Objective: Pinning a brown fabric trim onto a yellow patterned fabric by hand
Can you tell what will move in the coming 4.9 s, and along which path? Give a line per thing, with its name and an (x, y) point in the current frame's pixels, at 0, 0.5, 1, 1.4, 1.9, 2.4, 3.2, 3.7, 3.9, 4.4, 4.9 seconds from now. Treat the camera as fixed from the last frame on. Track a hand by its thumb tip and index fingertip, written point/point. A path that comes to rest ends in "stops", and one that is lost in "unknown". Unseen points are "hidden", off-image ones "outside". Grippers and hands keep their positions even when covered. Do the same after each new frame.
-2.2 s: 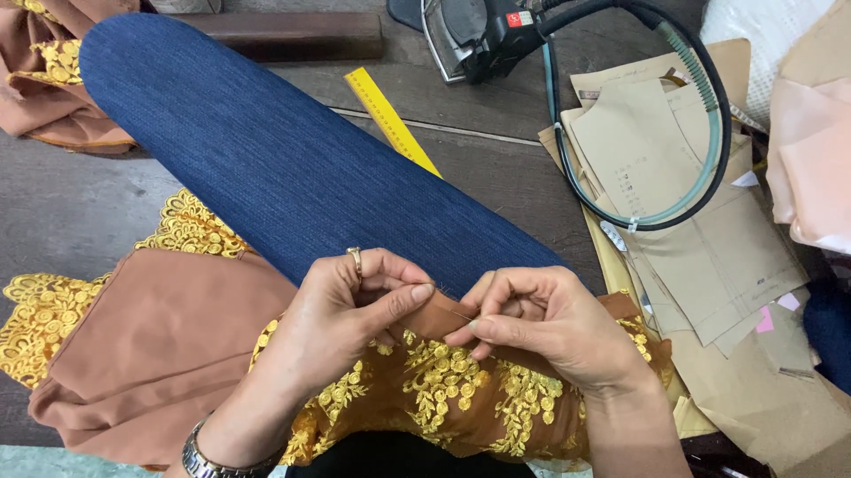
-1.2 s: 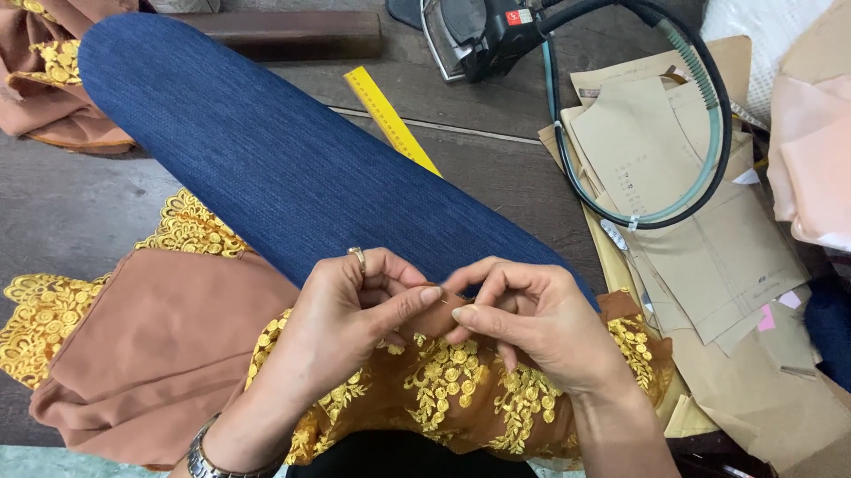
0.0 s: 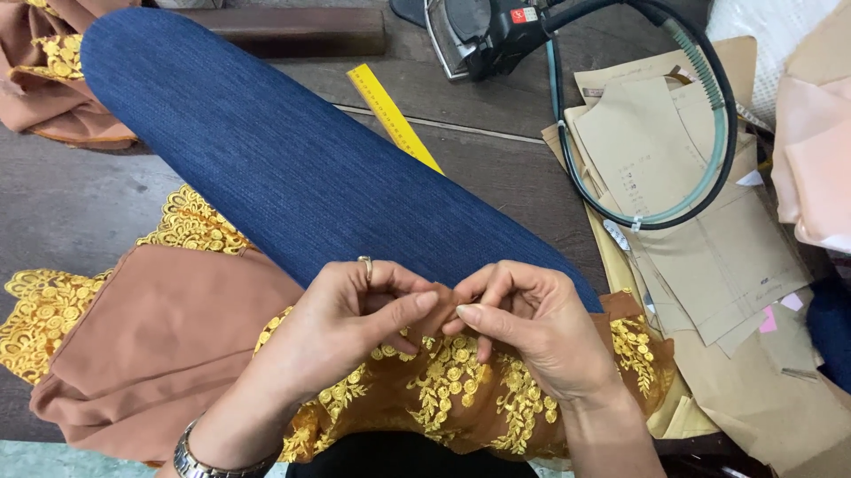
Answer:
left hand: (429, 304)/(438, 305) (423, 300)/(428, 305) (421, 294)/(424, 305) (418, 297)/(429, 302) (426, 301)/(439, 306) (424, 302)/(430, 305) (408, 283)/(414, 285) (401, 276)/(407, 283) stops
right hand: (467, 316)/(484, 318) (467, 311)/(488, 319) (461, 311)/(478, 318) (466, 309)/(474, 311) (457, 308)/(463, 313) (462, 308)/(460, 286) (525, 191)/(520, 191) (641, 163)/(644, 159) (665, 160)/(667, 160) (680, 160)/(683, 163) outside/(830, 135)

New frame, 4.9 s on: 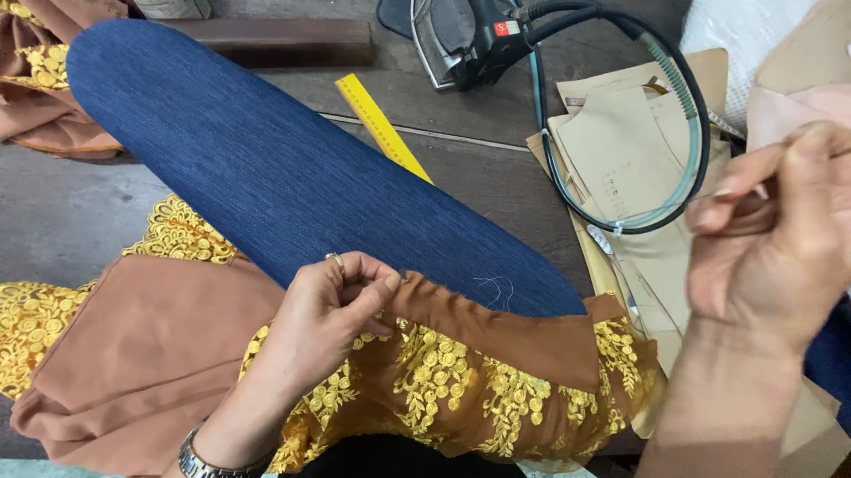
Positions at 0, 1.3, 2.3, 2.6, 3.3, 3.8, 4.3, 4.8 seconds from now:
sewing needle with thread: hidden (447, 240) hidden hidden (445, 243) (440, 243) (461, 266) (439, 281)
left hand: (393, 285)/(397, 294) (411, 304)/(412, 292) (471, 319)/(463, 307) (434, 289)/(429, 287) (374, 273)/(360, 271) (393, 293)/(370, 286) (395, 301)/(385, 291) (411, 305)/(402, 308)
right hand: (821, 136)/(799, 148) (498, 323)/(498, 325) (524, 327)/(525, 334) (522, 327)/(522, 334) (469, 254)/(458, 240) (464, 245)/(461, 244) (473, 275)/(473, 273) (453, 295)/(453, 295)

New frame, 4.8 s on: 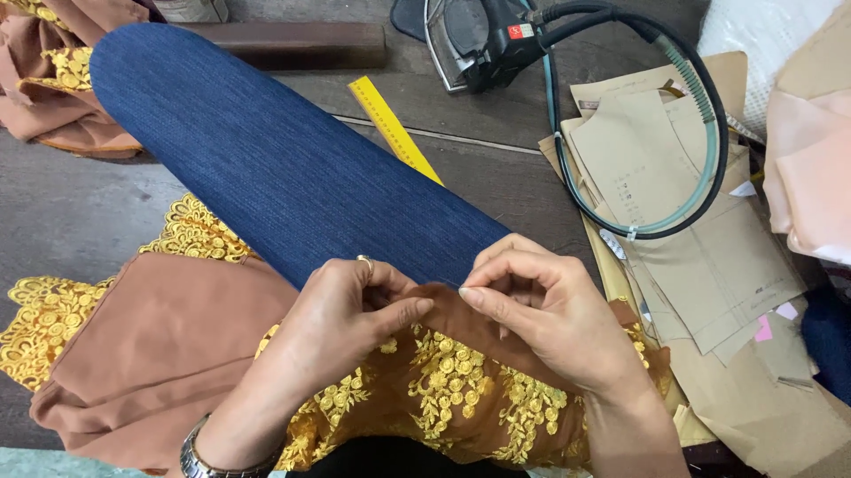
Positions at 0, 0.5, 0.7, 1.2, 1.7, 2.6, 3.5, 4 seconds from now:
left hand: (424, 311)/(415, 313) (419, 291)/(425, 302) (419, 290)/(422, 301) (412, 287)/(418, 297) (411, 293)/(417, 298) (419, 295)/(428, 305) (412, 289)/(418, 294) (410, 285)/(414, 296)
right hand: (467, 301)/(467, 301) (469, 296)/(462, 301) (470, 294)/(463, 297) (468, 302)/(461, 308) (462, 307)/(458, 315) (456, 304)/(449, 305) (559, 233)/(556, 226) (656, 210)/(658, 203)

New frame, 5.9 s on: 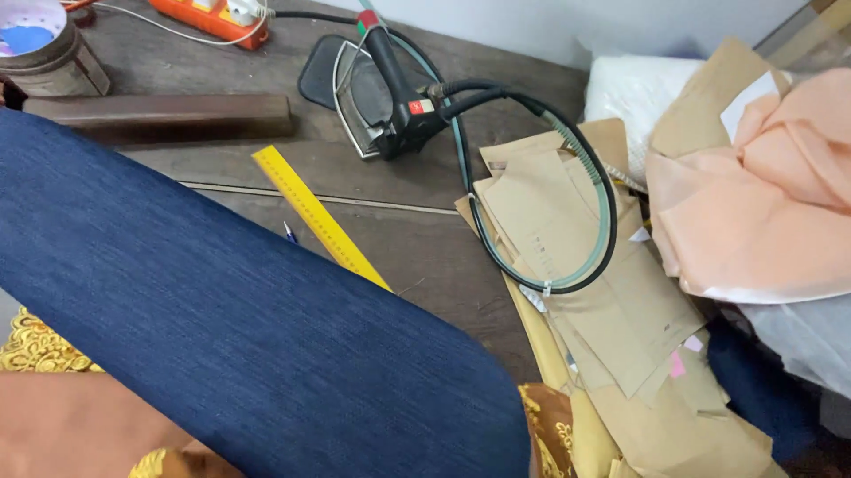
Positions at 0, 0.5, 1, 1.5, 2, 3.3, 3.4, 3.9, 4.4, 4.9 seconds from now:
brown garment piece with yellow embroidery and brown trim: hidden hidden outside (388, 452) outside outside outside outside outside outside

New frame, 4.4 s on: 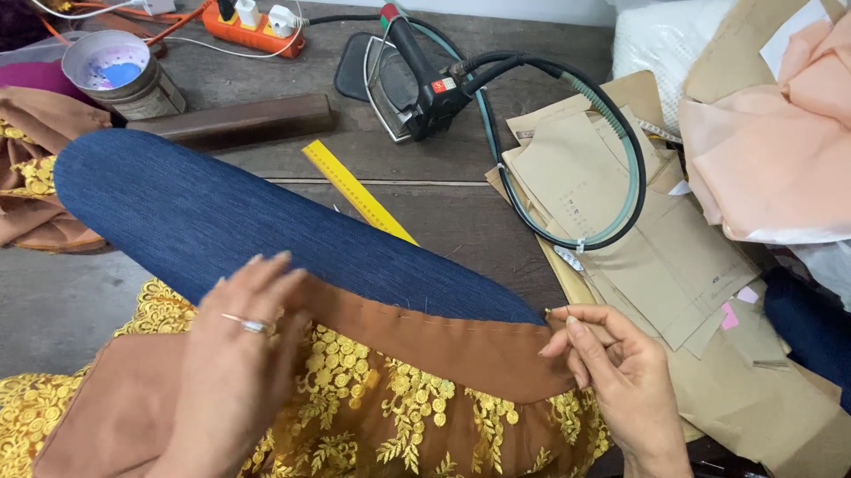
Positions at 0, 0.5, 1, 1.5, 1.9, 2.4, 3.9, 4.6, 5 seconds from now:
brown garment piece with yellow embroidery and brown trim: (419, 396) (419, 396) (419, 396) (419, 396) (419, 396) (419, 396) (397, 397) stops
left hand: (302, 329)/(299, 278) (334, 337)/(319, 277) (435, 416)/(438, 399) (425, 410)/(416, 416) (414, 403)/(410, 409) (406, 402)/(400, 407) (275, 311)/(259, 330) stops
right hand: (574, 328)/(558, 315) (584, 330)/(570, 314) (462, 411)/(445, 408) (443, 424)/(433, 413) (442, 423)/(443, 421) (451, 410)/(456, 414) (469, 381)/(469, 387) stops

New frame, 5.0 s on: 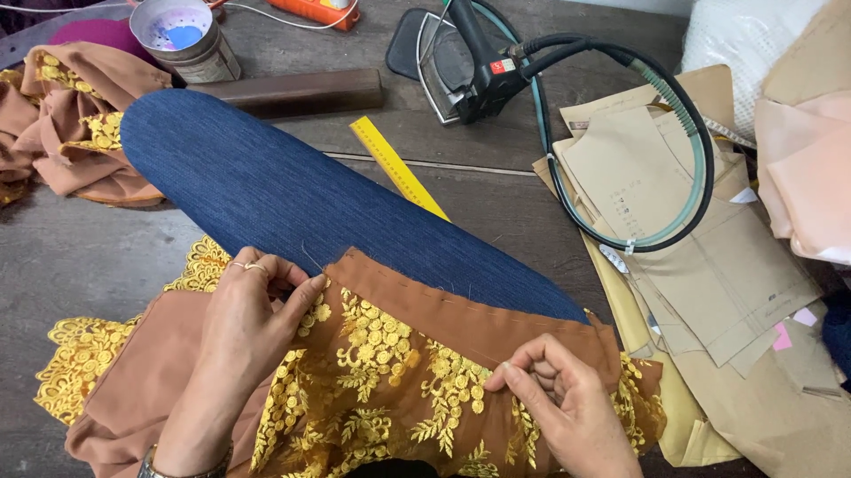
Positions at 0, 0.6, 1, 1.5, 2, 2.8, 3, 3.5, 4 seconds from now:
brown garment piece with yellow embroidery and brown trim: (439, 381) (437, 382) (436, 379) (441, 383) (440, 386) (473, 392) (436, 396) (393, 375) (411, 379)
left hand: (319, 284)/(302, 303) (315, 285)/(300, 304) (315, 283)/(300, 301) (307, 286)/(289, 304) (299, 292)/(284, 307) (280, 288)/(266, 282) (193, 244)/(179, 246) (177, 165)/(161, 165) (216, 200)/(197, 188)
right hand: (512, 372)/(510, 377) (510, 374)/(508, 378) (508, 372)/(507, 375) (652, 314)/(654, 312) (608, 306)/(604, 307) (729, 341)/(736, 339) (774, 370)/(786, 368) (655, 322)/(658, 322) (656, 333)/(657, 331)

